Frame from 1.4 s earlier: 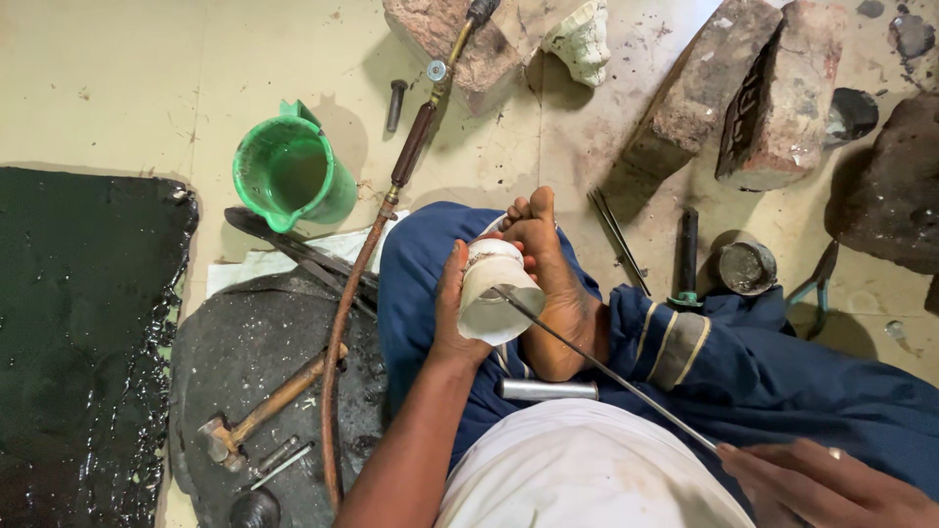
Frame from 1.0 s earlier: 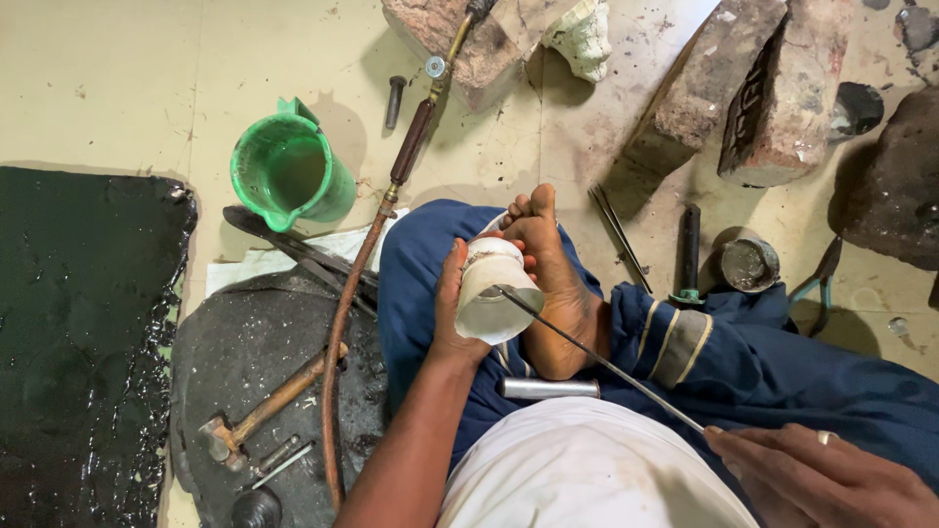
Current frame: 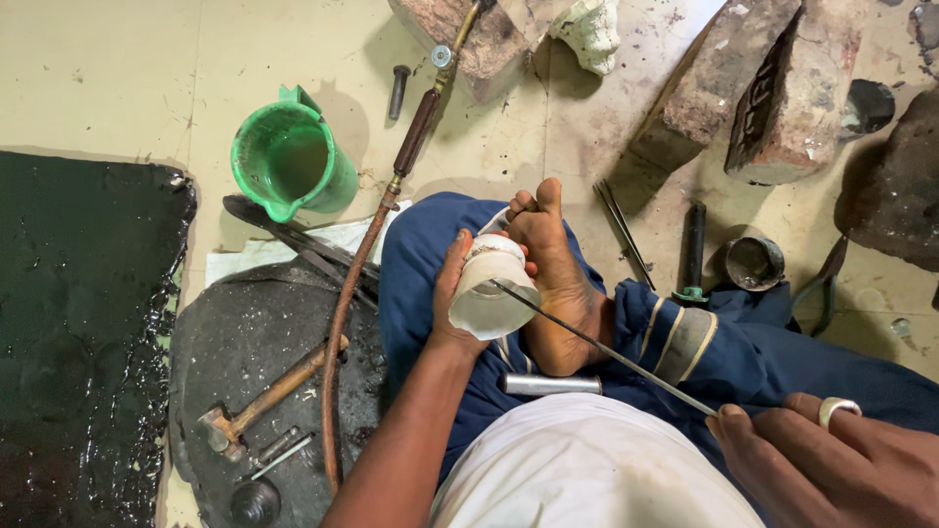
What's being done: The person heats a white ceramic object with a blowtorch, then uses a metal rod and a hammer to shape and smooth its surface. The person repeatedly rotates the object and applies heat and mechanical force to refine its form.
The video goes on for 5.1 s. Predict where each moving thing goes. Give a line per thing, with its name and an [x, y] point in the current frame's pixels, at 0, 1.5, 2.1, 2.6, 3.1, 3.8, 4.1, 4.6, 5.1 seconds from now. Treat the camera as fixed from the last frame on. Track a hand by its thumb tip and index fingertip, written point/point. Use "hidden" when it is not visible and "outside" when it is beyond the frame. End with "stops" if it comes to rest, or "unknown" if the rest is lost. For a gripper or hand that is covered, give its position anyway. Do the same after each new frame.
white ceramic cup-shaped object: [493, 287] [488, 291] [486, 291] [489, 297] [566, 285] [650, 284] [620, 278] [591, 277] [582, 278]
long thin metal rod: [606, 351] [597, 357] [604, 355] [769, 381] [733, 272] [672, 93] [623, 96] [586, 103] [555, 118]
left hand: [459, 233]/[504, 235] [457, 236]/[500, 240] [458, 238]/[500, 238] [451, 239]/[508, 230] [488, 240]/[535, 213] [581, 275]/[594, 249] [542, 281]/[568, 249] [512, 279]/[539, 246] [550, 319]/[520, 254]
right hand: [751, 467]/[722, 423] [736, 451]/[714, 427] [739, 457]/[732, 439] [650, 390]/[650, 359] [770, 370]/[798, 324] [682, 326]/[673, 317] [668, 306]/[661, 329] [650, 290]/[627, 300] [646, 282]/[618, 304]

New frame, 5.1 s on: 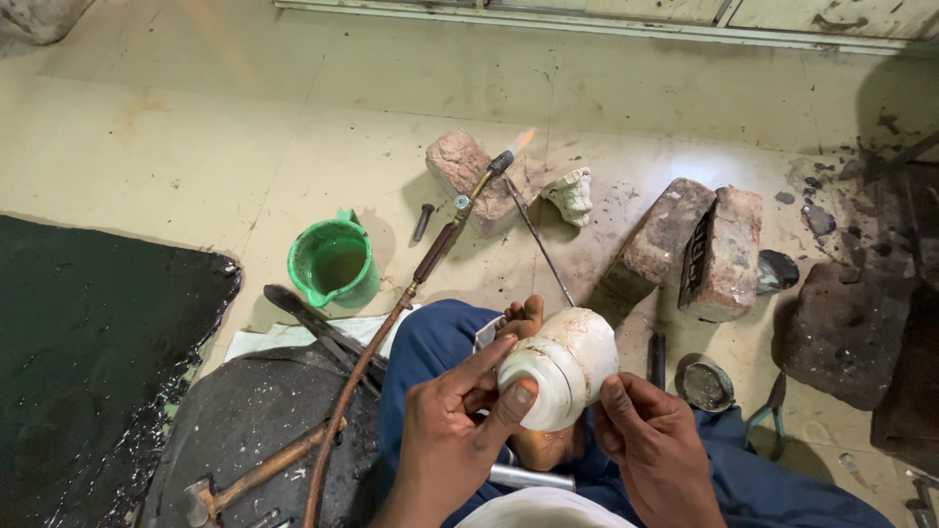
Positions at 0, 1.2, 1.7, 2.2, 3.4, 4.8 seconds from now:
white ceramic cup-shaped object: [558, 368] [583, 382] [536, 375] [472, 374] [460, 374] [474, 374]
long thin metal rod: [541, 249] [591, 234] [669, 259] outside [836, 444] [836, 444]
shiny steel cylinder: [530, 478] [530, 478] [530, 478] [530, 478] [521, 479] [489, 373]
left hand: [531, 387]/[510, 342] [542, 414]/[532, 347] [488, 389]/[501, 351] [438, 364]/[464, 357] [437, 349]/[480, 333] [433, 336]/[470, 324]
right hand: [610, 381]/[589, 399] [637, 410]/[617, 410] [680, 457]/[710, 413] outside [555, 507]/[540, 486] [511, 412]/[504, 374]

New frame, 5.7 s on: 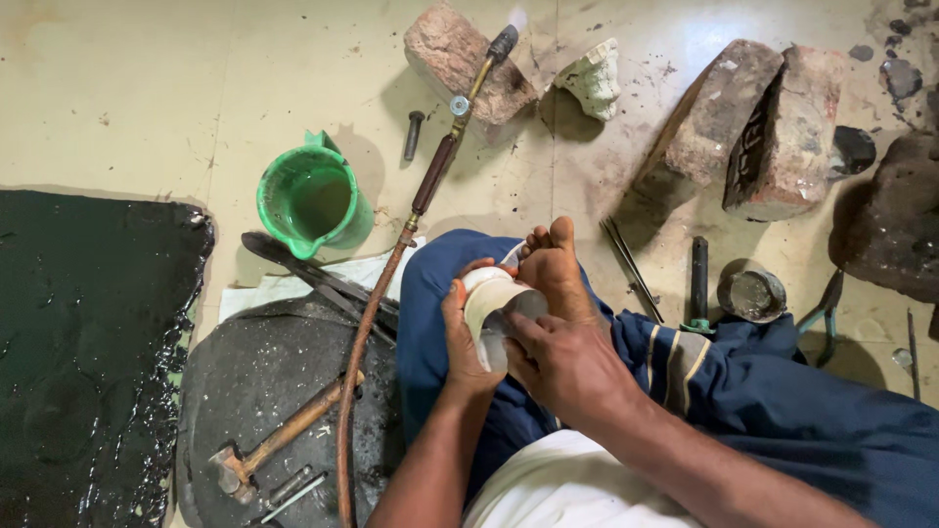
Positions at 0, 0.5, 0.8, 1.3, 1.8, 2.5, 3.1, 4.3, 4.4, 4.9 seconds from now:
white ceramic cup-shaped object: [499, 312] [491, 312] [491, 313] [493, 312] [498, 312] [511, 307] [509, 309] [519, 278] [527, 277] [552, 284]
shiny steel cylinder: [511, 321] [503, 314] [502, 314] [503, 316] [503, 319] [516, 318] [510, 318] [599, 420] [586, 417] [605, 437]
left hand: [448, 278]/[487, 261] [447, 281]/[487, 263] [448, 280]/[488, 261] [450, 281]/[487, 262] [454, 281]/[492, 263] [463, 276]/[499, 260] [461, 276]/[498, 260] [457, 260]/[484, 241] [464, 259]/[495, 245] [493, 278]/[523, 264]
right hand: [512, 350]/[511, 328] [515, 336]/[511, 305] [516, 339]/[510, 306] [519, 341]/[514, 313] [515, 347]/[509, 312] [530, 344]/[522, 311] [530, 346]/[521, 310] [638, 442]/[615, 403] [621, 440]/[596, 410] [591, 327]/[601, 281]

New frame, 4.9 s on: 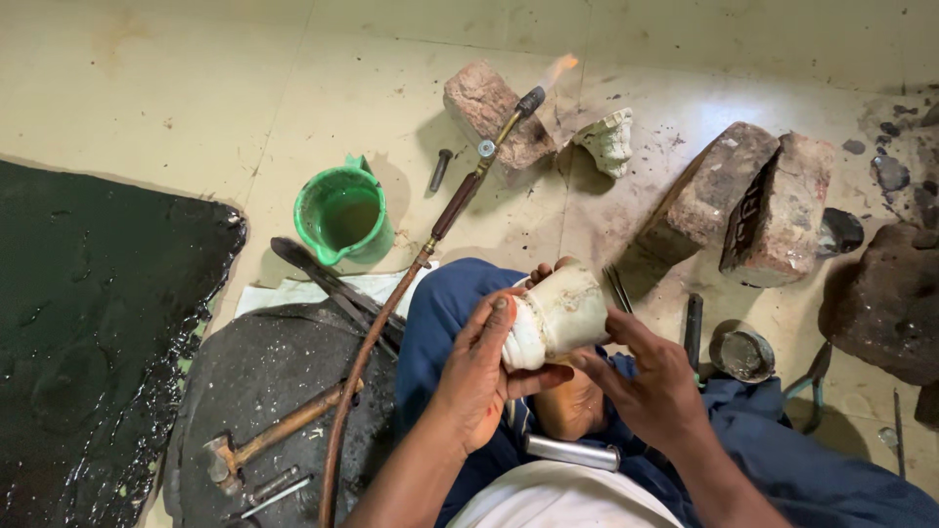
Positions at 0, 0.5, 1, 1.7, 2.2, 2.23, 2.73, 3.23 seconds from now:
white ceramic cup-shaped object: [552, 315] [570, 335] [573, 358] [582, 378] [579, 370] [580, 369] [569, 374] [527, 360]
left hand: [498, 300]/[527, 293] [518, 313]/[545, 291] [575, 394]/[543, 305] [602, 483]/[557, 328] [618, 463]/[539, 321] [620, 461]/[538, 320] [626, 462]/[559, 319] [558, 395]/[517, 314]
right hand: [584, 362]/[597, 320] [608, 354]/[592, 326] [627, 369]/[601, 345] [636, 387]/[609, 352] [637, 392]/[615, 352] [637, 394]/[617, 348] [623, 401]/[597, 333] [617, 385]/[618, 323]

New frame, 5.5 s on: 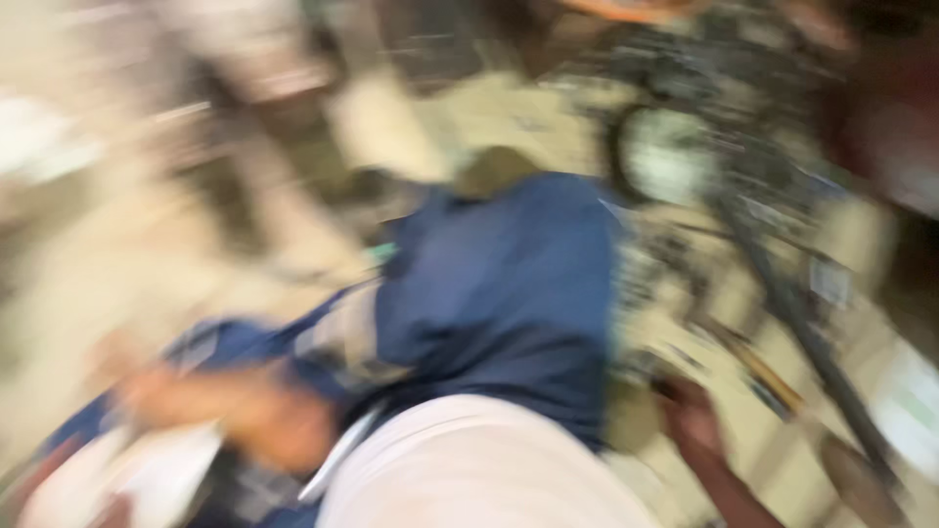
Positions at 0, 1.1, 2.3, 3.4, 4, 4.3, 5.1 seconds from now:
white ceramic cup-shaped object: [125, 477] [208, 450] [205, 450] [212, 462] [205, 467] stops
small dark-handled hammer: hidden [271, 377] [279, 367] [251, 381] [250, 381] [241, 388] [248, 368]
left hand: [137, 462]/[55, 450] [247, 430]/[149, 433] [243, 433]/[147, 435] [233, 444]/[168, 424] [225, 449]/[161, 431] stops
right hand: [646, 378]/[647, 372] [350, 369]/[315, 344] [350, 361]/[320, 347] [337, 375]/[295, 347] [332, 382]/[292, 356] [324, 382]/[286, 357] [339, 366]/[289, 339]

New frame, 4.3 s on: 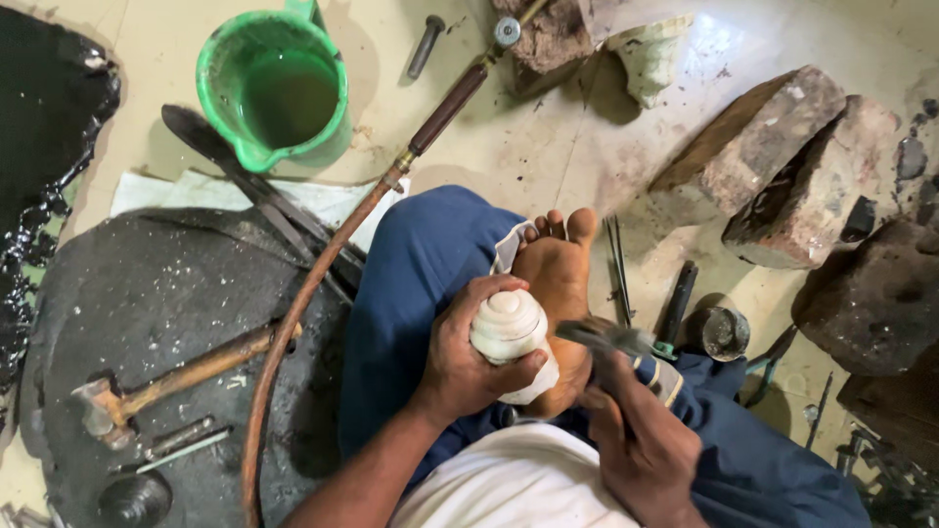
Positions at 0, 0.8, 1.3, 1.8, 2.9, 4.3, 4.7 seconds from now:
white ceramic cup-shaped object: [512, 340] [512, 341] [510, 341] [524, 326] [535, 325] [576, 397] [651, 336]
small dark-handled hammer: [606, 348] [609, 337] [582, 335] [644, 351] [616, 337] hidden [644, 471]
left hand: [543, 354]/[517, 287] [546, 359]/[518, 287] [547, 355]/[517, 285] [558, 331]/[514, 272] [566, 331]/[518, 273] [622, 439]/[550, 313] [680, 378]/[630, 262]
right hand: [600, 393]/[617, 356] [605, 391]/[622, 345] [589, 397]/[601, 350] [629, 401]/[657, 358] [613, 402]/[632, 357] [583, 441]/[572, 391] [681, 398]/[677, 342]

